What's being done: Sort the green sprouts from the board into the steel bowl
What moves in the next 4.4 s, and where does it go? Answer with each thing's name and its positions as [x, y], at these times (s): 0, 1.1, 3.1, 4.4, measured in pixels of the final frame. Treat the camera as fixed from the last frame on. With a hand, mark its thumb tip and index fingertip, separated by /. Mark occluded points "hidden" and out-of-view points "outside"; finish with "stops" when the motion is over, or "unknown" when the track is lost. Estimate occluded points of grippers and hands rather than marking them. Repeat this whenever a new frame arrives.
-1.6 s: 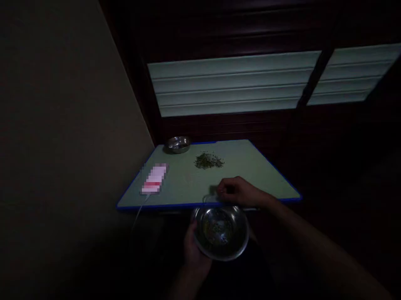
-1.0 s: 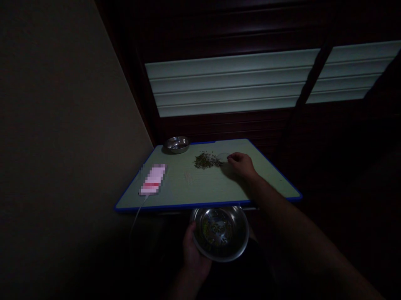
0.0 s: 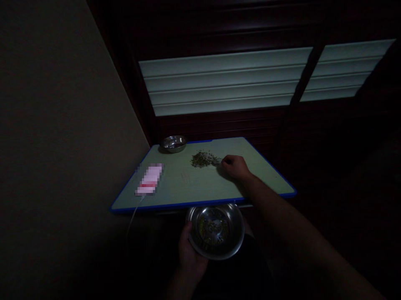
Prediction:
clear plastic scraper: [219, 164] [213, 165] [193, 165] [199, 170]
right hand: [223, 163]/[221, 164] [214, 164]/[213, 167] [197, 165]/[197, 166] [206, 167]/[204, 168]

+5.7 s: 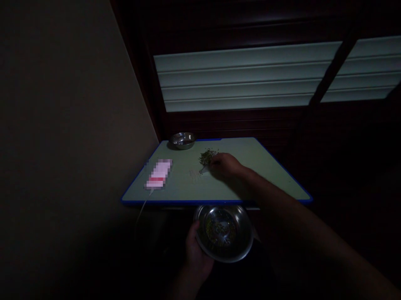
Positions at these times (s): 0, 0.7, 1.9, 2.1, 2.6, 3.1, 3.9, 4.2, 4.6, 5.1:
large steel bowl: [223, 232] [224, 232] [223, 233] [224, 233] [223, 233] [223, 232] [222, 231] [221, 230] [221, 228] [218, 225]
clear plastic scraper: [206, 169] [207, 170] [207, 172] [209, 175] [215, 165] [209, 164] [200, 164] [215, 171] [213, 180] [215, 193]
left hand: [199, 220]/[206, 216] [199, 220]/[206, 216] [199, 221]/[207, 215] [199, 220]/[206, 216] [199, 220]/[207, 216] [199, 219]/[205, 213] [198, 219]/[203, 214] [198, 220]/[204, 216] [196, 217]/[201, 211] [195, 214]/[200, 208]

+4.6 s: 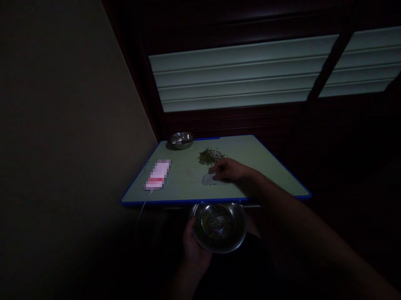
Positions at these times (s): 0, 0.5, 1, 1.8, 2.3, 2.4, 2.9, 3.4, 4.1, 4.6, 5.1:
clear plastic scraper: [211, 179] [213, 192] [213, 189] [223, 163] [231, 154] [232, 152] [227, 159] [225, 158] [226, 162] [223, 156] [224, 163]
left hand: [195, 216]/[200, 210] [193, 212]/[199, 207] [194, 208]/[200, 202] [201, 209]/[205, 205] [201, 215]/[208, 212] [201, 217]/[208, 213] [198, 219]/[204, 214] [203, 219]/[207, 211] [200, 224]/[204, 216] [201, 222]/[205, 216] [203, 220]/[206, 213]
right hand: [214, 180]/[211, 174] [217, 192]/[213, 186] [218, 189]/[217, 185] [229, 163]/[231, 166] unknown

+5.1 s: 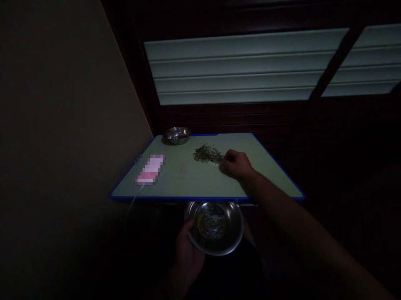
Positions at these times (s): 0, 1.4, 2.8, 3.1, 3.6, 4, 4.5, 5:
right hand: [226, 162]/[224, 161] [224, 160]/[222, 159] [223, 161]/[219, 160] stops

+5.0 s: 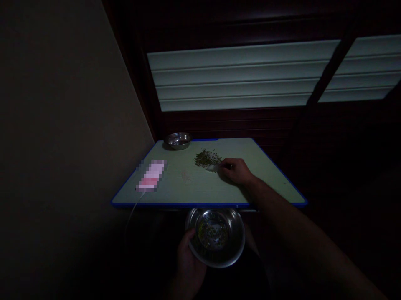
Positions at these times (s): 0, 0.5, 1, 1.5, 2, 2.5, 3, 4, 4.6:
clear plastic scraper: [214, 167] [214, 168] [214, 169] [213, 169] [210, 170] [210, 174] [212, 178] [220, 180] [215, 186]
left hand: [195, 228]/[200, 224] [196, 228]/[200, 224] [196, 228]/[200, 226] [196, 228]/[200, 224] [196, 227]/[201, 223] [195, 227]/[200, 221] [196, 225]/[201, 220] [198, 220]/[202, 214] [198, 221]/[203, 214]
right hand: [223, 169]/[219, 168] [222, 169]/[219, 168] [224, 170]/[220, 169] [223, 170]/[219, 170] [218, 170]/[214, 168] [217, 173]/[213, 170] [218, 178]/[213, 174] [227, 181]/[229, 179] [221, 187]/[223, 183]

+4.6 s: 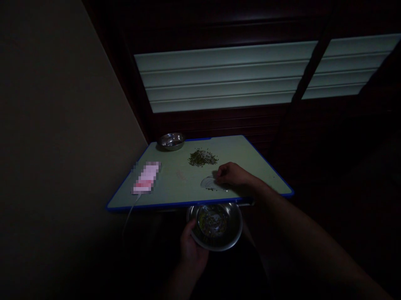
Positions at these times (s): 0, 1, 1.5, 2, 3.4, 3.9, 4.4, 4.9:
clear plastic scraper: [211, 183] [212, 192] [212, 193] [212, 194] [214, 163] [220, 158] stops
right hand: [216, 183]/[219, 180] [217, 191]/[217, 187] [217, 191]/[217, 188] [217, 193]/[218, 189] [219, 164]/[219, 165] [226, 160]/[224, 161] stops

